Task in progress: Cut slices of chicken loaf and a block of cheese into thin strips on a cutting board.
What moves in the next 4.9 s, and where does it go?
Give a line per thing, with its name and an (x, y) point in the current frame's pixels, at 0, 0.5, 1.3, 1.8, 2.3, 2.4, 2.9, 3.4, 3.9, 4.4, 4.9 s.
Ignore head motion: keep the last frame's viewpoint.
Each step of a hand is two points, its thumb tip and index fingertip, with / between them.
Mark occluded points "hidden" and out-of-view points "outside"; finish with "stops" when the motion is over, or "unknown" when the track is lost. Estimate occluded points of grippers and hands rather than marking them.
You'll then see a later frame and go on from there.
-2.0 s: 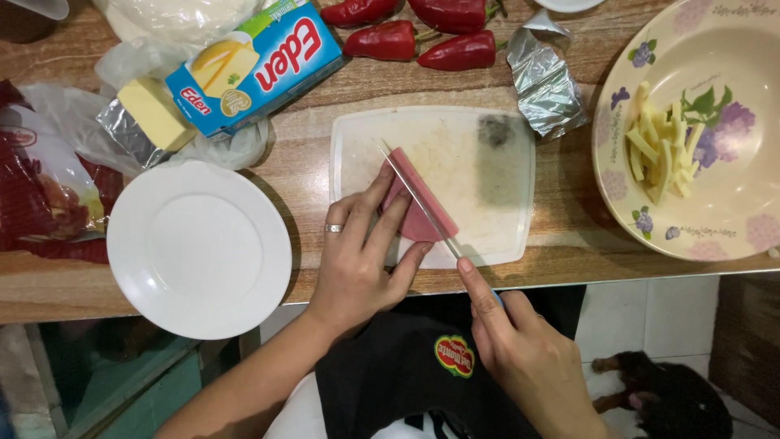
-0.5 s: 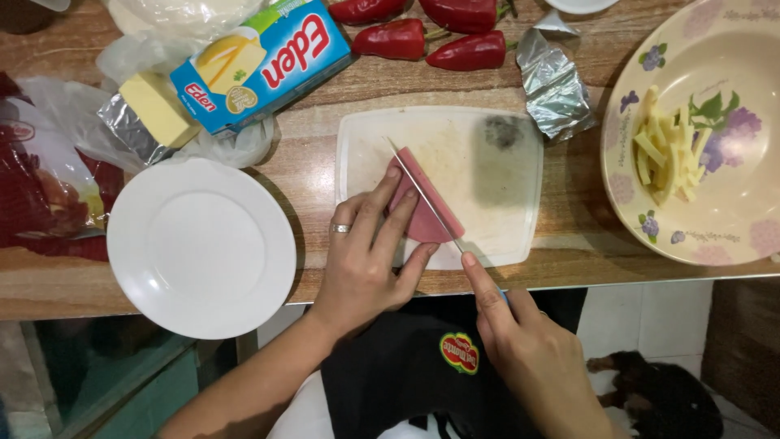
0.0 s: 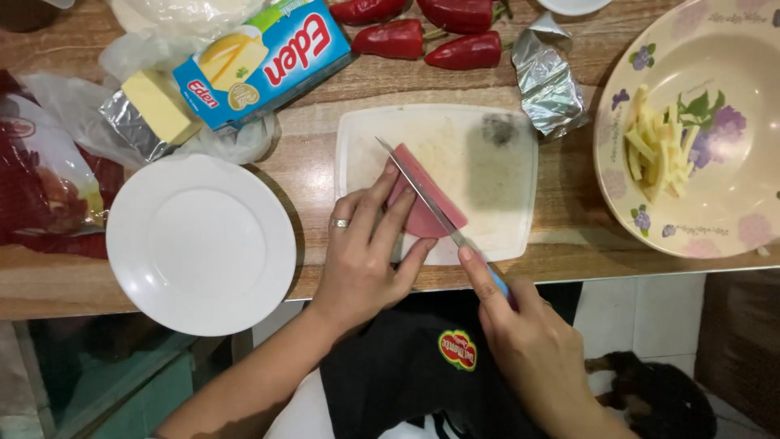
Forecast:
chicken loaf slice in strips: (427, 204) (424, 203) (419, 205) (419, 203) (419, 203) (418, 203) (422, 198) (425, 195) (443, 187) (427, 193) (427, 190)
left hand: (430, 234)/(410, 187) (447, 239)/(421, 177) (409, 236)/(409, 207) (412, 235)/(413, 212) (412, 234)/(413, 211) (413, 234)/(414, 212) (416, 234)/(416, 213) (416, 236)/(414, 214) (451, 225)/(439, 192) (392, 229)/(398, 211) (394, 226)/(400, 210)
right hand: (497, 296)/(470, 249) (505, 290)/(479, 242) (490, 301)/(474, 256) (484, 303)/(467, 259) (486, 304)/(466, 258) (485, 305)/(466, 258) (494, 300)/(466, 253) (488, 293)/(474, 243) (499, 293)/(471, 251) (486, 303)/(471, 259) (480, 309)/(466, 262)

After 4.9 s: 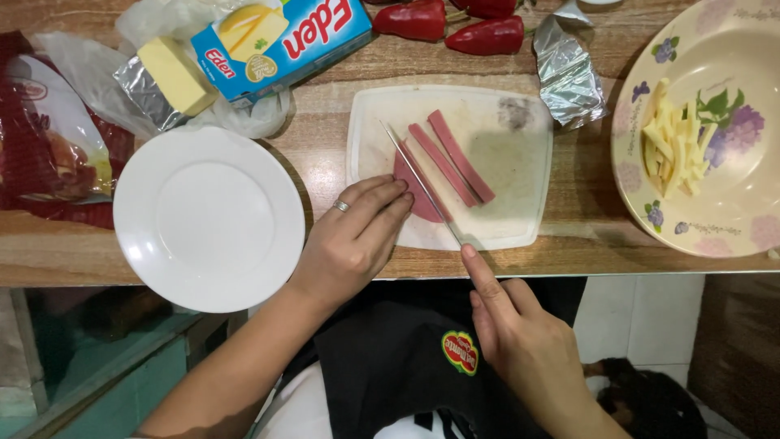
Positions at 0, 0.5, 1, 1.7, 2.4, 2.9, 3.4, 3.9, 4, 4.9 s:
knife with blue and pink handle: (453, 228) (450, 231) (448, 231) (453, 226) (446, 228) (445, 230) (444, 230) (456, 215) (462, 215) (474, 221)
chicken loaf slice in strips: (436, 174) (436, 175) (438, 171) (441, 163) (432, 161) (431, 162) (432, 163) (437, 157) (444, 157) (461, 178)
left hand: (402, 210)/(408, 194) (402, 209)/(408, 194) (406, 208)/(408, 193) (417, 202)/(409, 173) (400, 212)/(406, 192) (398, 210)/(402, 193) (400, 208)/(404, 194) (400, 204)/(407, 183) (407, 201)/(411, 183) (446, 171)/(450, 153)
right hand: (482, 299)/(470, 250) (481, 299)/(467, 250) (482, 289)/(462, 244) (477, 289)/(469, 243) (479, 295)/(464, 248) (479, 297)/(463, 248) (479, 295)/(461, 246) (484, 289)/(477, 240) (483, 287)/(482, 233) (506, 268)/(491, 229)

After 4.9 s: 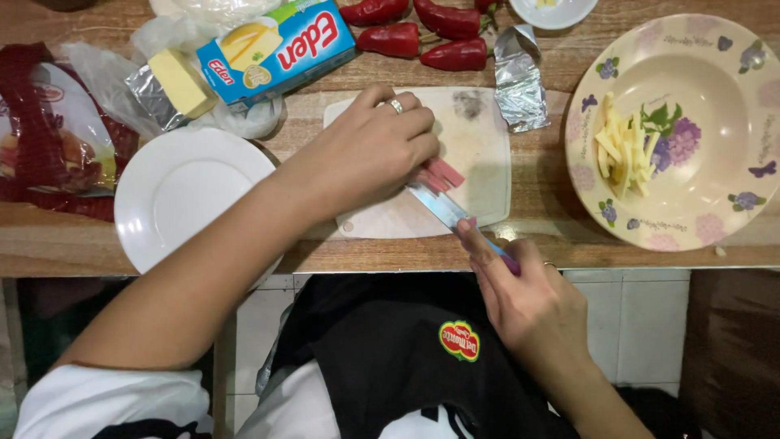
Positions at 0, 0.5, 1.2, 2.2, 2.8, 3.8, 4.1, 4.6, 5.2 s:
knife with blue and pink handle: (448, 213) (438, 225) (459, 264) (454, 251) (423, 241) (421, 194) (419, 186) (405, 196) (263, 211)
chicken loaf slice in strips: (436, 174) (430, 172) (432, 178) (435, 125) stops
red chicken loaf package: (58, 134) (58, 134) (58, 134) (58, 134) (58, 134) (82, 132) (72, 128) outside (82, 137)
left hand: (422, 168)/(426, 152) (423, 149)/(431, 130) (403, 161)/(444, 146) (289, 124)/(303, 46) (84, 173)/(20, 121) (46, 126)/(3, 124) (3, 128)/outside outside (140, 172)/(124, 175)
right hand: (480, 258)/(463, 218) (483, 272)/(460, 233) (511, 334)/(497, 287) (497, 316)/(490, 266) (466, 299)/(464, 247) (457, 234)/(462, 187) (455, 230)/(454, 178) (445, 220)/(436, 181) (98, 178)/(90, 170)

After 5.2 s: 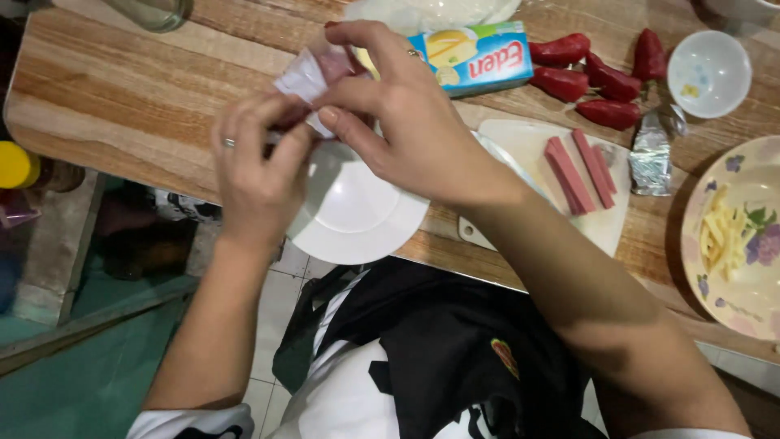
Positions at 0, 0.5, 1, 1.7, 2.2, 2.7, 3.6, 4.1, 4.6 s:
red chicken loaf package: (314, 83) (298, 103) (302, 114) (263, 94) (254, 133) (268, 145) (244, 156) (217, 91) (194, 113)
round pink chicken loaf slice: hidden hidden hidden (281, 73) (265, 113) (275, 129) (486, 109) (573, 100) (530, 217)
left hand: (314, 127)/(305, 125) (331, 167)/(283, 108) (275, 139)/(210, 95) (237, 123)/(208, 58) (229, 136)/(233, 71) (255, 155)/(266, 109) (178, 72)/(234, 36) (150, 81)/(181, 59) (434, 225)/(400, 111)
right hand: (328, 122)/(322, 113) (363, 125)/(342, 111) (352, 118)/(361, 105) (309, 94)/(302, 45) (302, 147)/(284, 95) (318, 155)/(299, 115) (254, 103)/(268, 74) (592, 120)/(577, 129) (544, 236)/(551, 227)

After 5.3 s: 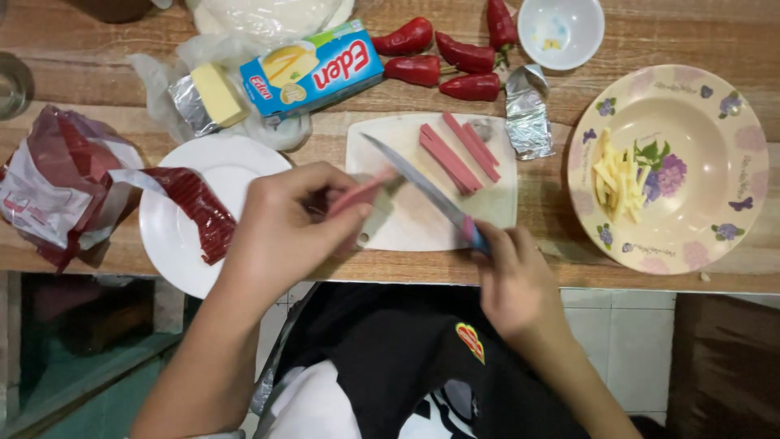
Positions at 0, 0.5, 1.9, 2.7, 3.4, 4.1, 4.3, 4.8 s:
knife with blue and pink handle: (448, 210) (545, 250) (587, 260) (626, 296) (470, 277) (507, 252) (480, 239) (460, 233)
chicken loaf slice in strips: (459, 154) (479, 169) (651, 176) (672, 174) stops
round pink chicken loaf slice: (358, 198) (404, 208) (404, 208) (404, 208) (401, 200) (436, 196) stops
left hand: (360, 212)/(360, 193) (450, 158)/(485, 129) (643, 163)/(669, 149) (573, 123)/(594, 114) (388, 214)/(381, 140) (415, 193)/(414, 137) (435, 238)/(413, 152) (434, 250)/(412, 154)
right hand: (483, 259)/(480, 221) (571, 295)/(551, 277) (601, 303)/(574, 287) (637, 344)/(596, 324) (497, 310)/(483, 298) (519, 321)/(534, 281) (494, 303)/(502, 249) (480, 294)/(475, 243)

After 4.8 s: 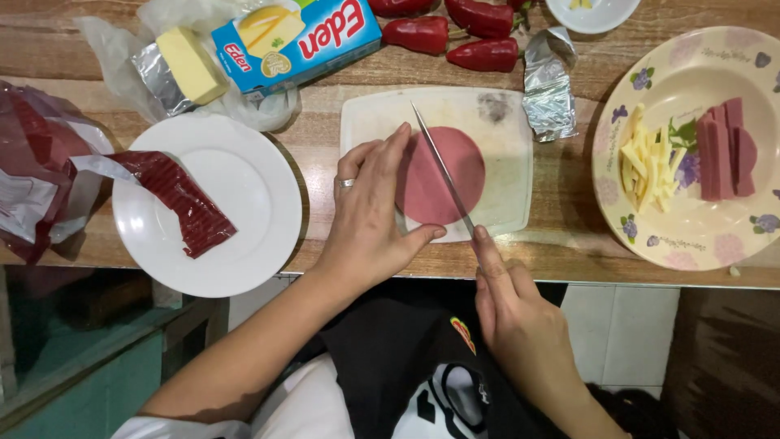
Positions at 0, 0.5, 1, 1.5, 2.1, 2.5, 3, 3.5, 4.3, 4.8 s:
knife with blue and pink handle: (464, 217) (463, 217) (461, 218) (462, 218) (461, 217) (459, 214) (463, 219) (475, 244) (534, 258) (514, 256)
round pink chicken loaf slice: (440, 176) (441, 174) (441, 173) (440, 172) (440, 172) (439, 171) (439, 173) (438, 174) (458, 202) (446, 190)
left hand: (435, 235)/(408, 129) (437, 234)/(408, 125) (431, 230)/(401, 124) (431, 232)/(401, 124) (432, 232)/(402, 122) (431, 231)/(403, 123) (434, 226)/(403, 123) (433, 220)/(404, 124) (469, 146)/(476, 155) (418, 192)/(417, 193)
right hand: (485, 282)/(481, 229) (480, 287)/(478, 231) (480, 285)/(477, 231) (479, 286)/(477, 233) (477, 286)/(476, 231) (477, 288)/(475, 228) (479, 286)/(480, 228) (491, 317)/(490, 260) (542, 328)/(553, 275) (527, 322)/(532, 266)

